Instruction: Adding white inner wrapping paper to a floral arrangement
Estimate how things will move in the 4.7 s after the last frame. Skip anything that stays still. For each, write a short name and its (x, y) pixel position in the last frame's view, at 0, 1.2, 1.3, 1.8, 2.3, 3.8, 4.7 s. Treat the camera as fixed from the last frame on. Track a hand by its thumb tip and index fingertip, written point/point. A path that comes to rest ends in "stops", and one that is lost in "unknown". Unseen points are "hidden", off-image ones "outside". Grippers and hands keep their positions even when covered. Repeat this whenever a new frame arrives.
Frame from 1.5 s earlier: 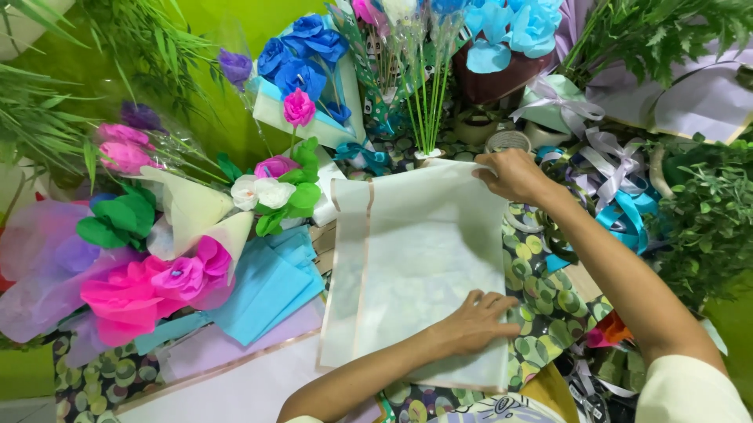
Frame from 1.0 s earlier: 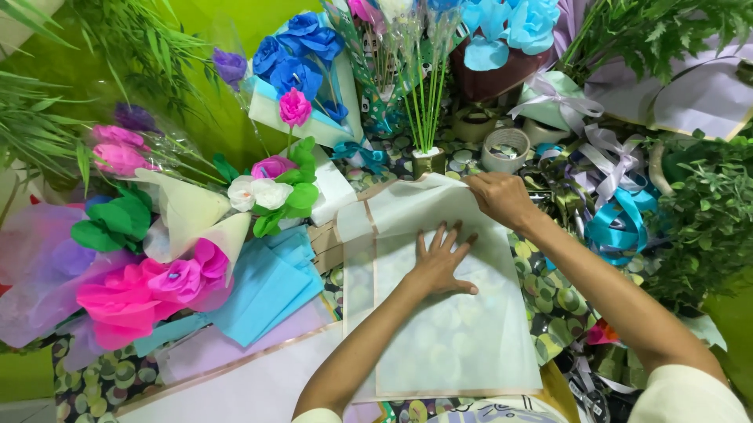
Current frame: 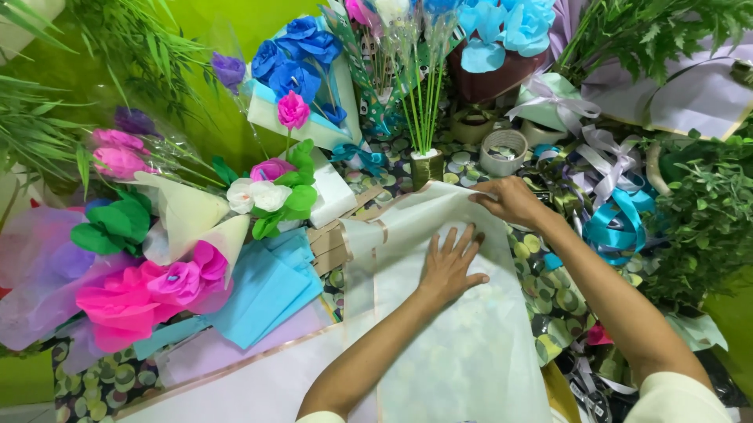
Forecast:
left hand: (491, 277)/(476, 244) (390, 255)/(384, 239) (398, 253)/(400, 241) (443, 233)/(448, 219) (439, 236)/(450, 222) stops
right hand: (477, 199)/(468, 195) (467, 238)/(454, 229) (466, 238)/(453, 228) (468, 243)/(454, 226) (487, 208)/(494, 209) (483, 222)/(487, 209) (504, 228)/(497, 223)

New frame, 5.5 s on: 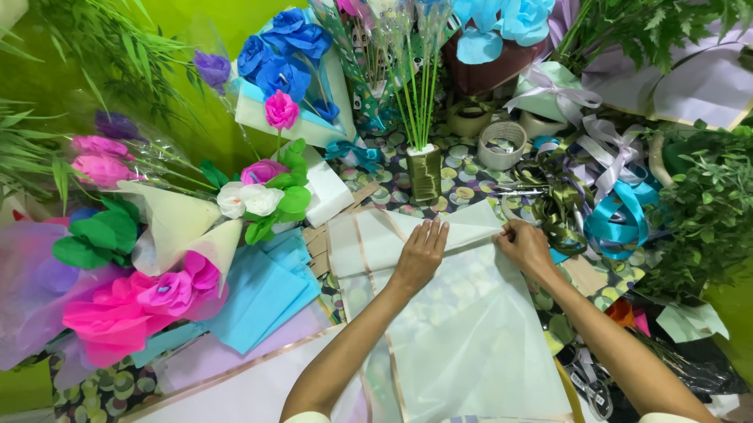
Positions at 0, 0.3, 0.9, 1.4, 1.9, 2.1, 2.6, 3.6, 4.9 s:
left hand: (436, 241)/(448, 226) (435, 243)/(446, 227) (439, 245)/(447, 228) (439, 247)/(447, 230) (469, 285)/(478, 270) (437, 266)/(439, 245) (449, 245)/(452, 235) (458, 249)/(456, 235) (454, 240)/(449, 242)
right hand: (497, 238)/(502, 237) (506, 227)/(500, 221) (484, 218)/(486, 198) (484, 231)/(472, 210) (473, 252)/(460, 241) (473, 248)/(458, 239) (475, 243)/(459, 238) (504, 232)/(499, 225) (504, 223)/(494, 211)

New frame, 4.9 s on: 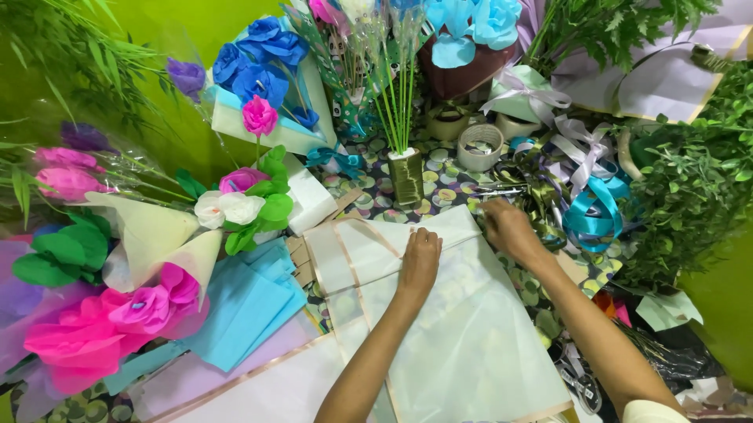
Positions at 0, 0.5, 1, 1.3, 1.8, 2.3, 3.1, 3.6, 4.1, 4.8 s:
thin roll of clear tape: hidden (506, 183) (453, 220) (448, 220) (449, 219) (441, 216) (434, 223) (440, 222) (436, 225) (445, 246)
left hand: (440, 241)/(434, 243) (430, 236)/(431, 239) (448, 239)/(443, 226) (438, 236)/(434, 230) (441, 236)/(431, 227) (441, 236)/(434, 241) (433, 235)/(431, 242) (436, 236)/(428, 235) stops
right hand: (487, 222)/(477, 211) (519, 172)/(525, 156) (466, 201)/(459, 196) (464, 215)/(458, 201) (467, 208)/(465, 196) (445, 219)/(440, 216) (438, 219)/(430, 219) (451, 208)/(448, 203) (444, 215)/(433, 213) (443, 236)/(441, 230)

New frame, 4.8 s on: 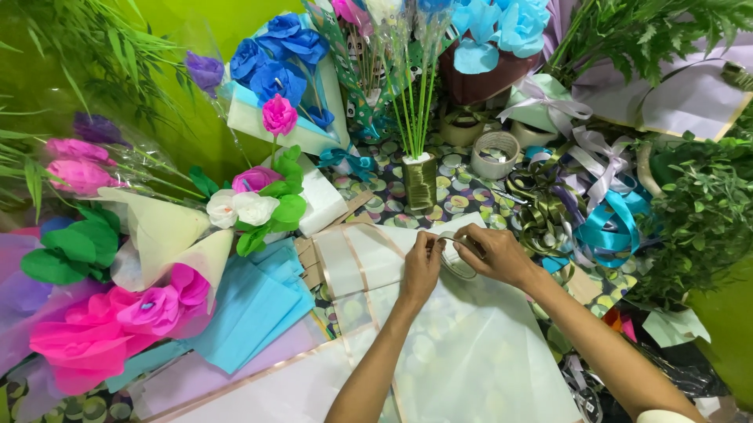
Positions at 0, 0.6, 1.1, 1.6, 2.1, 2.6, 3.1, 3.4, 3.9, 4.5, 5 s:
thin roll of clear tape: (459, 255) (459, 247) (450, 243) (447, 241) (458, 224) (457, 223) (453, 234) (452, 222) (448, 220) (444, 235) (451, 251)
left hand: (442, 239)/(439, 243) (445, 244)/(440, 238) (437, 242)/(438, 239) (435, 242)/(432, 225) (442, 239)/(446, 242) (445, 239)/(448, 240) (443, 238)/(446, 239) (446, 241)/(450, 240) (438, 249)/(448, 239) (442, 246)/(440, 228) (436, 244)/(445, 243)
right hand: (457, 244)/(454, 238) (466, 224)/(458, 218) (453, 270)/(447, 216) (448, 258)/(447, 218) (448, 236)/(456, 195) (444, 239)/(454, 194) (451, 230)/(447, 225) (453, 237)/(446, 233) (449, 235)/(446, 233) (445, 236)/(446, 235) (447, 251)/(451, 249)

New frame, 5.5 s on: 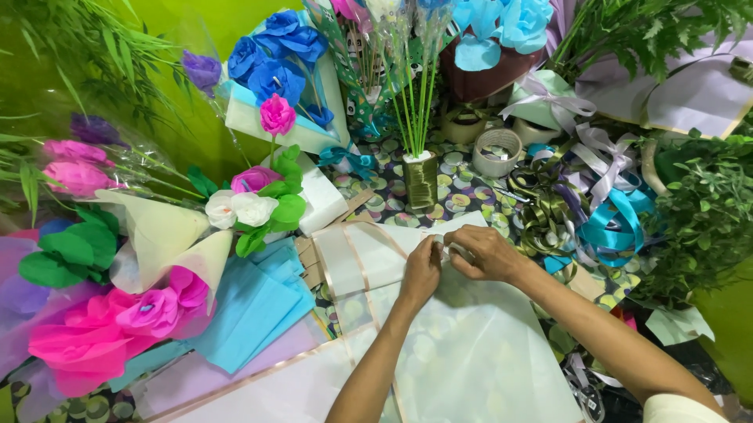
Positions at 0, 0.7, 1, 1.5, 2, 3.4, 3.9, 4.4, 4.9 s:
thin roll of clear tape: (452, 250) (461, 242) (459, 244) (455, 244) (445, 230) stops
left hand: (436, 246)/(444, 247) (449, 242)/(451, 244) (453, 246)/(453, 246) (442, 239)/(451, 249) (445, 240)/(447, 246) (450, 244)/(447, 253) stops
right hand: (447, 251)/(452, 252) (454, 229)/(453, 228) (456, 238)/(458, 232) (466, 227)/(456, 224) (451, 223)/(447, 216) (459, 217)/(455, 212) stops

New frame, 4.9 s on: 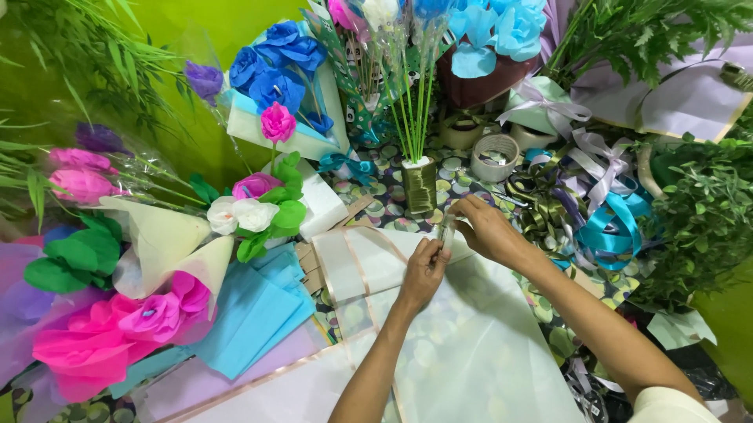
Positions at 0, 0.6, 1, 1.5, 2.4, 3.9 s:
thin roll of clear tape: (447, 233) (444, 232) (447, 230) (449, 230) (533, 246) (480, 215)
left hand: (448, 248)/(446, 256) (445, 246)/(443, 257) (451, 248)/(445, 255) (453, 248)/(446, 251) (441, 256)/(438, 240) (440, 252)/(422, 236)
right hand: (454, 224)/(454, 217) (453, 218)/(453, 217) (462, 243)/(467, 244) (468, 249)/(457, 223) (506, 220)/(498, 218) (449, 232)/(446, 234)

